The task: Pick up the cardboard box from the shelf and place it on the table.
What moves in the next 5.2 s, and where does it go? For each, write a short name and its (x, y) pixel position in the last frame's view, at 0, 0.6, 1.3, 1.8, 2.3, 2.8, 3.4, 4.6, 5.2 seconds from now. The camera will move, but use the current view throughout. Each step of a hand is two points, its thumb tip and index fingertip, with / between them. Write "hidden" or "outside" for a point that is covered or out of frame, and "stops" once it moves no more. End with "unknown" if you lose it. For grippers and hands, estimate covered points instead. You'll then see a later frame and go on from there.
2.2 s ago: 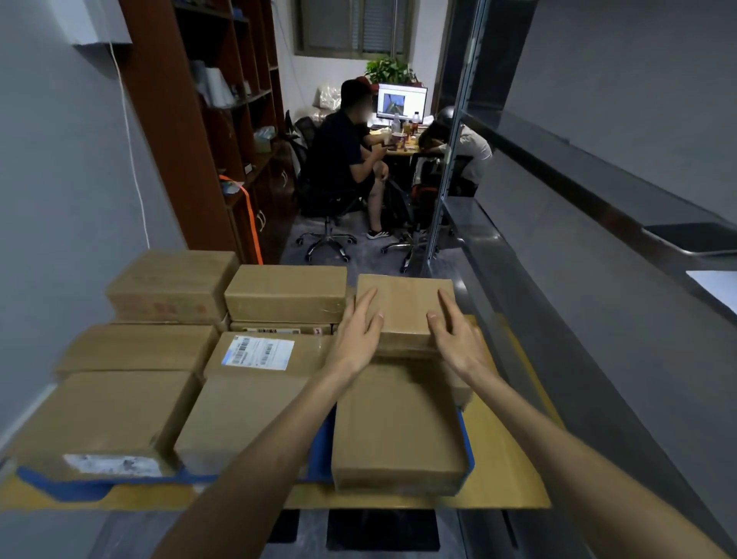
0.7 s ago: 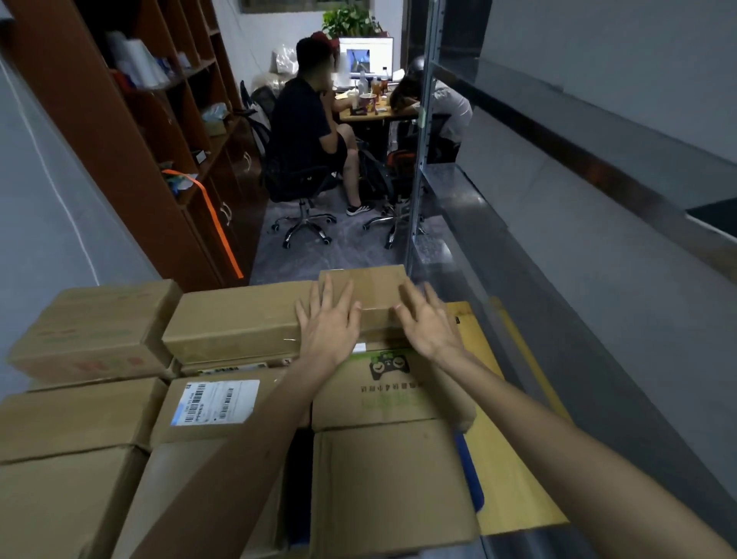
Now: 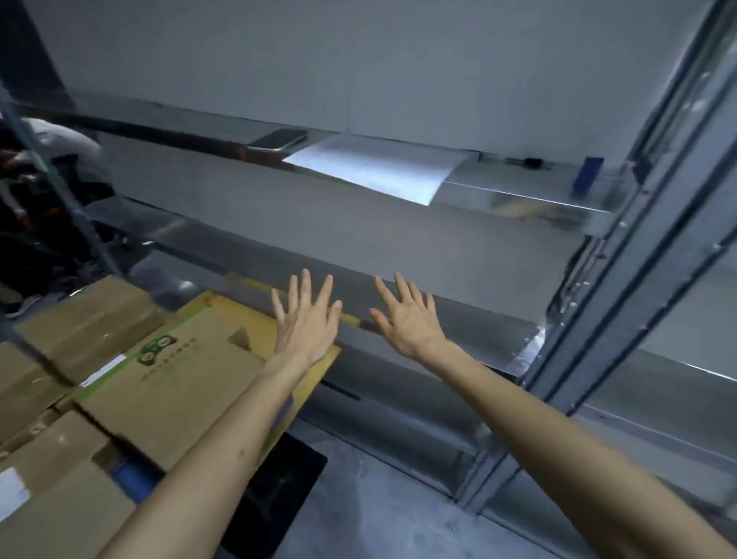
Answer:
left hand: (337, 300)/(327, 274) (685, 419)/(669, 370) outside outside outside outside outside outside outside
right hand: (374, 307)/(381, 276) outside outside outside outside outside outside outside outside

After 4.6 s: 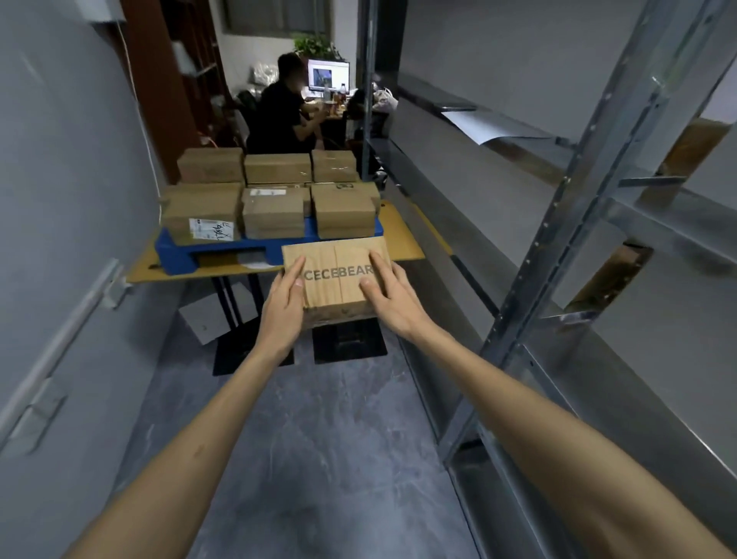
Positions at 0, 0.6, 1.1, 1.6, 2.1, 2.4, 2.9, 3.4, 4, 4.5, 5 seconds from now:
CECEBEAR cardboard box: (337, 280) (277, 230) (270, 195) (234, 174) (215, 166) (201, 161) (198, 163) (197, 162) (193, 158) (193, 158) hidden
left hand: (299, 277)/(304, 255) (245, 231)/(248, 214) (244, 195)/(248, 182) (214, 173)/(220, 163) (199, 165)/(198, 156) (192, 165)/(185, 154) (189, 166)/(185, 159) (190, 164)/(185, 158) (212, 151)/(210, 137) (290, 155)/(295, 139) (374, 214)/(387, 191)
right hand: (365, 276)/(374, 250) (298, 226)/(307, 207) (289, 191)/(297, 178) (251, 172)/(262, 163) (230, 167)/(240, 160) (216, 163)/(225, 157) (213, 165)/(222, 160) (212, 163)/(223, 160) (238, 154)/(251, 145) (305, 156)/(325, 144) (392, 221)/(425, 209)

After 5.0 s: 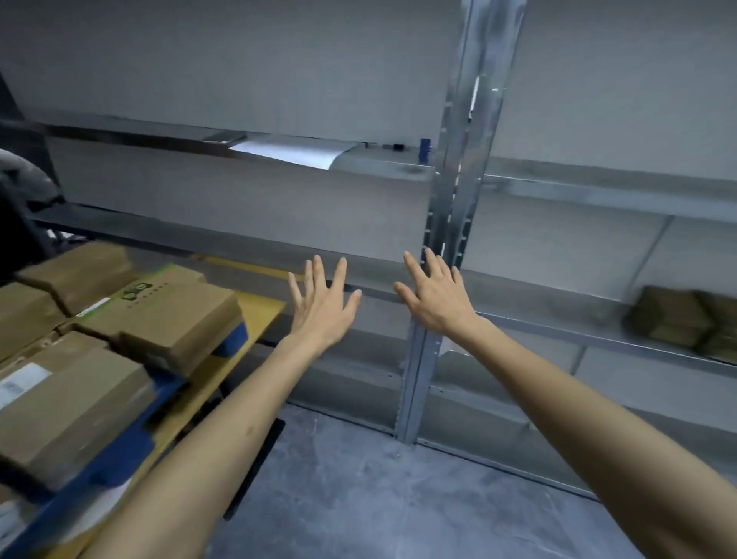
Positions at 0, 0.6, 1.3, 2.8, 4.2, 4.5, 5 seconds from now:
small plain cardboard box: (668, 315) (668, 315) (668, 315) (676, 306) (608, 355) (527, 384) (383, 423)
left hand: (356, 289)/(337, 256) (605, 309)/(589, 276) (687, 308)/(672, 284) (678, 312)/(662, 298) (590, 368)/(580, 358) (490, 403)/(481, 387) (350, 432)/(324, 412)
right hand: (398, 281)/(409, 251) (655, 312)/(671, 288) (724, 315)/(736, 299) (687, 310)/(690, 299) (593, 335)/(565, 312) (514, 367)/(484, 343) (371, 393)/(347, 367)

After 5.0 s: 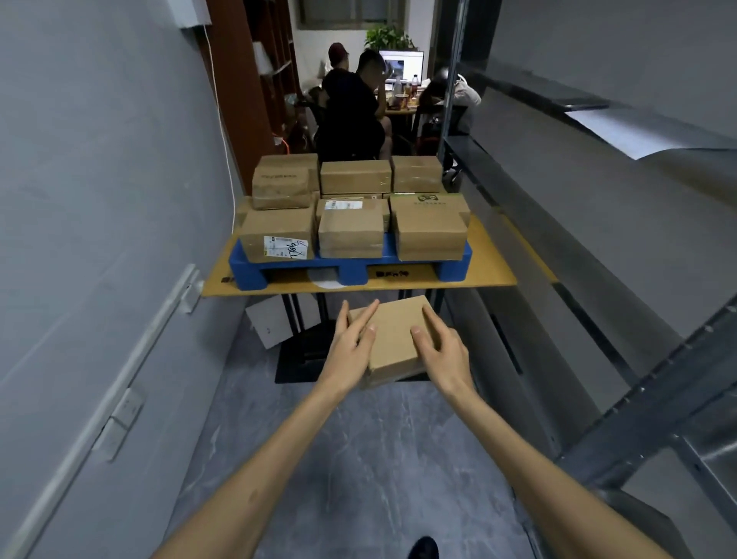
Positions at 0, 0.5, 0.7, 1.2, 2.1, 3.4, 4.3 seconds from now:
small plain cardboard box: (393, 338) (369, 244) (360, 221) (344, 175) (337, 186) stops
left hand: (375, 320)/(378, 298) (357, 236)/(355, 217) (354, 215)/(342, 194) (333, 171)/(331, 162) (327, 181)/(326, 178) (405, 196)/(408, 184) outside
right hand: (417, 326)/(430, 303) (385, 232)/(395, 224) (376, 210)/(384, 203) (355, 172)/(364, 164) (347, 183)/(354, 179) (430, 199)/(451, 191) outside

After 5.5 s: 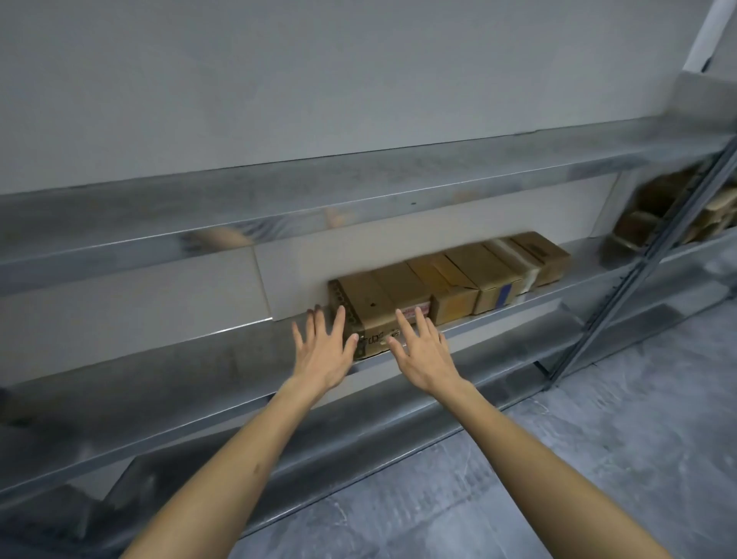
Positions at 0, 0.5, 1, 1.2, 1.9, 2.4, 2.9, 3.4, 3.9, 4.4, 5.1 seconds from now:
cardboard box with circle-patterned tape: (364, 311) (364, 311) (364, 311) (364, 320) (185, 465) outside hidden hidden hidden hidden hidden
left hand: (354, 330)/(338, 302) (377, 314)/(356, 302) (364, 322)/(351, 309) (357, 330)/(346, 318) (154, 491)/(114, 474) unknown
right hand: (389, 335)/(399, 308) (390, 306)/(393, 300) (384, 312)/(382, 302) (383, 320)/(381, 306) (217, 438)/(195, 417) outside unknown

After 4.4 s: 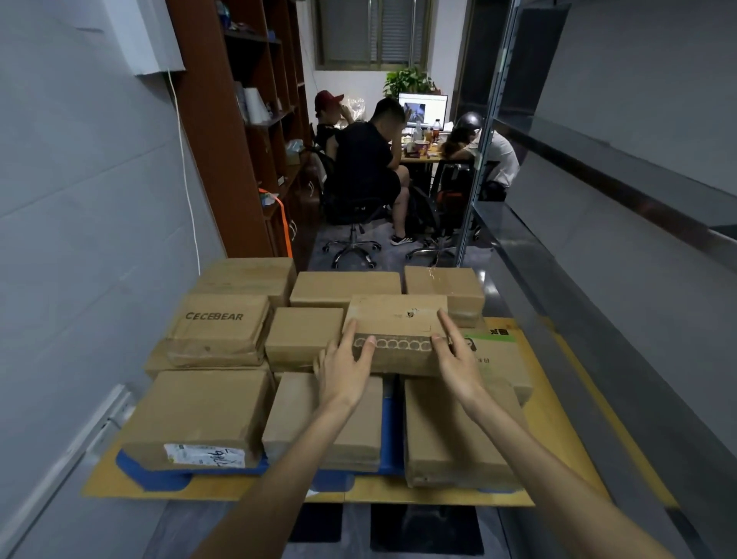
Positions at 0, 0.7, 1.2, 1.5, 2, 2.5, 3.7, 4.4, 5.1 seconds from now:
left hand: (369, 336)/(349, 317) (373, 334)/(354, 320) (373, 332)/(353, 313) (392, 345)/(375, 315) (591, 515)/(573, 436) unknown
right hand: (435, 333)/(440, 308) (429, 325)/(431, 308) (435, 327)/(440, 310) (445, 359)/(456, 334) outside unknown

